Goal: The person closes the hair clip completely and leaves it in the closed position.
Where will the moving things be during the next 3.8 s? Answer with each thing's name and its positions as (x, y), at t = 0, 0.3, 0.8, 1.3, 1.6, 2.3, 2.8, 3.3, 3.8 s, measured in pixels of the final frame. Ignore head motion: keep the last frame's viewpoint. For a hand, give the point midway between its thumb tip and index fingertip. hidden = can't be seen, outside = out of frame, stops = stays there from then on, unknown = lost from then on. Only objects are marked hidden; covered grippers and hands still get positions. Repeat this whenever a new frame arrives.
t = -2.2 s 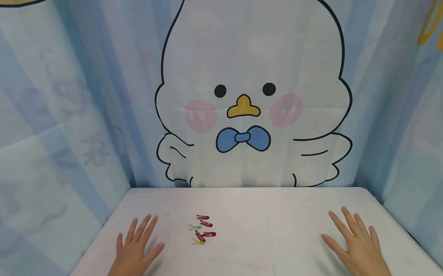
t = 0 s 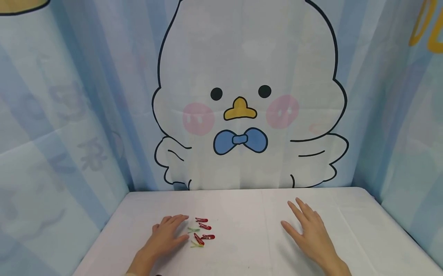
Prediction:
green hair clip: (194, 231) (194, 231) (194, 230) (193, 231) (193, 227) (211, 224) (220, 228) (225, 229) (230, 228)
left hand: (190, 226) (191, 229) (191, 232) (189, 231) (189, 227) (207, 226) (216, 227) (221, 226) (227, 224)
right hand: (286, 211) (282, 211) (279, 210) (276, 210) (274, 210) (265, 211) (259, 214) (254, 215) (249, 216)

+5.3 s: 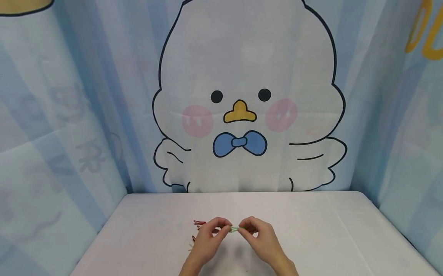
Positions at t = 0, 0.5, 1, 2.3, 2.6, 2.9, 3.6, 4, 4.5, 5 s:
green hair clip: (235, 229) (235, 229) (236, 229) (238, 225) (241, 223) (246, 220) (255, 215) (261, 213) (265, 213) (268, 215)
left hand: (232, 224) (233, 227) (234, 228) (230, 223) (223, 222) (215, 222) (199, 224) (193, 227) (189, 231) (191, 238)
right hand: (240, 227) (240, 227) (240, 228) (242, 224) (244, 222) (248, 219) (259, 215) (264, 212) (268, 213) (272, 214)

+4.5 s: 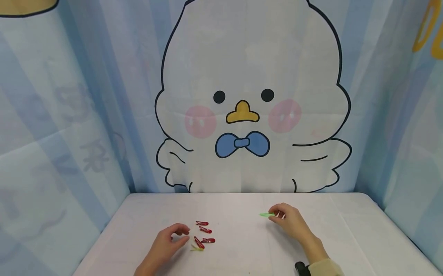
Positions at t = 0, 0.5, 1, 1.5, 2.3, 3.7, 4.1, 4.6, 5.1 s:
green hair clip: (267, 215) (271, 216) (273, 223) (273, 223) (274, 224) (274, 224) (274, 224) (274, 224) hidden
yellow hair clip: (197, 249) (197, 249) (197, 249) (196, 249) (195, 245) (211, 226) (217, 224) (222, 224) (228, 225)
left hand: (191, 232) (193, 239) (194, 241) (195, 242) (190, 241) (208, 223) (213, 221) (217, 219) (222, 220)
right hand: (271, 214) (274, 215) (276, 220) (276, 222) (278, 218) (277, 211) (273, 209) (267, 209) (258, 214)

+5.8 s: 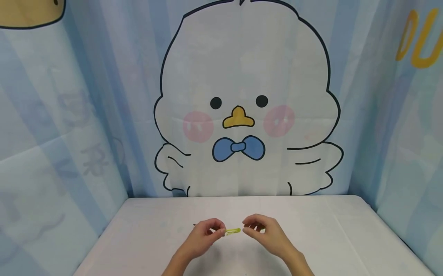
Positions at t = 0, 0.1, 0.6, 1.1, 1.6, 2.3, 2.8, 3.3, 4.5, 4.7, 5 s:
yellow hair clip: (233, 232) (234, 232) (236, 233) (237, 233) (238, 231) (239, 231) (240, 230) (239, 230) (251, 225) (252, 225) (255, 224)
left hand: (227, 229) (228, 229) (232, 230) (233, 229) (236, 229) (235, 228) (235, 229) (234, 228) (204, 226) (200, 227) (196, 228)
right hand: (244, 226) (243, 227) (242, 231) (243, 230) (245, 228) (244, 229) (243, 228) (242, 229) (253, 226) (255, 225) (257, 224)

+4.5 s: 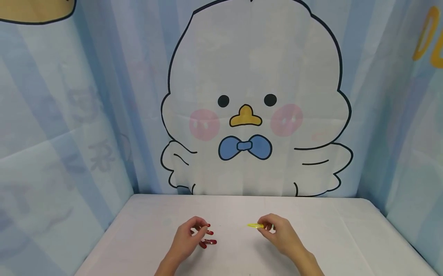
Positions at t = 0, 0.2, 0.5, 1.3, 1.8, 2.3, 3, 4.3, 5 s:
yellow hair clip: (256, 225) (257, 225) (260, 224) (269, 224) (275, 225) (277, 227) (276, 232) stops
red hair clip: (202, 245) (202, 245) (202, 245) (202, 245) (202, 242) (202, 241) (202, 239) (209, 229) (222, 227)
left hand: (209, 225) (205, 225) (200, 226) (199, 232) (200, 235) (199, 238) (197, 235) (205, 227) (218, 224)
right hand: (259, 226) (261, 226) (263, 224) (272, 223) (278, 225) (281, 227) (278, 232) (284, 220) (279, 215)

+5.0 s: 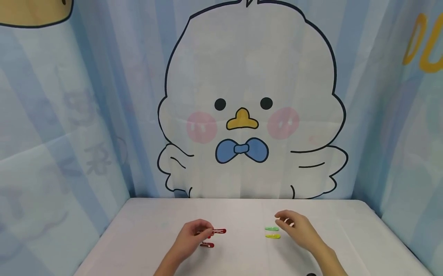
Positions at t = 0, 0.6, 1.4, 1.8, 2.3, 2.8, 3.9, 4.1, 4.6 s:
red hair clip: (219, 231) (230, 232) (237, 237) stops
left hand: (215, 228) (225, 227) (232, 232) stops
right hand: (276, 218) (258, 222) (244, 230) (242, 235) (243, 234) (242, 236) stops

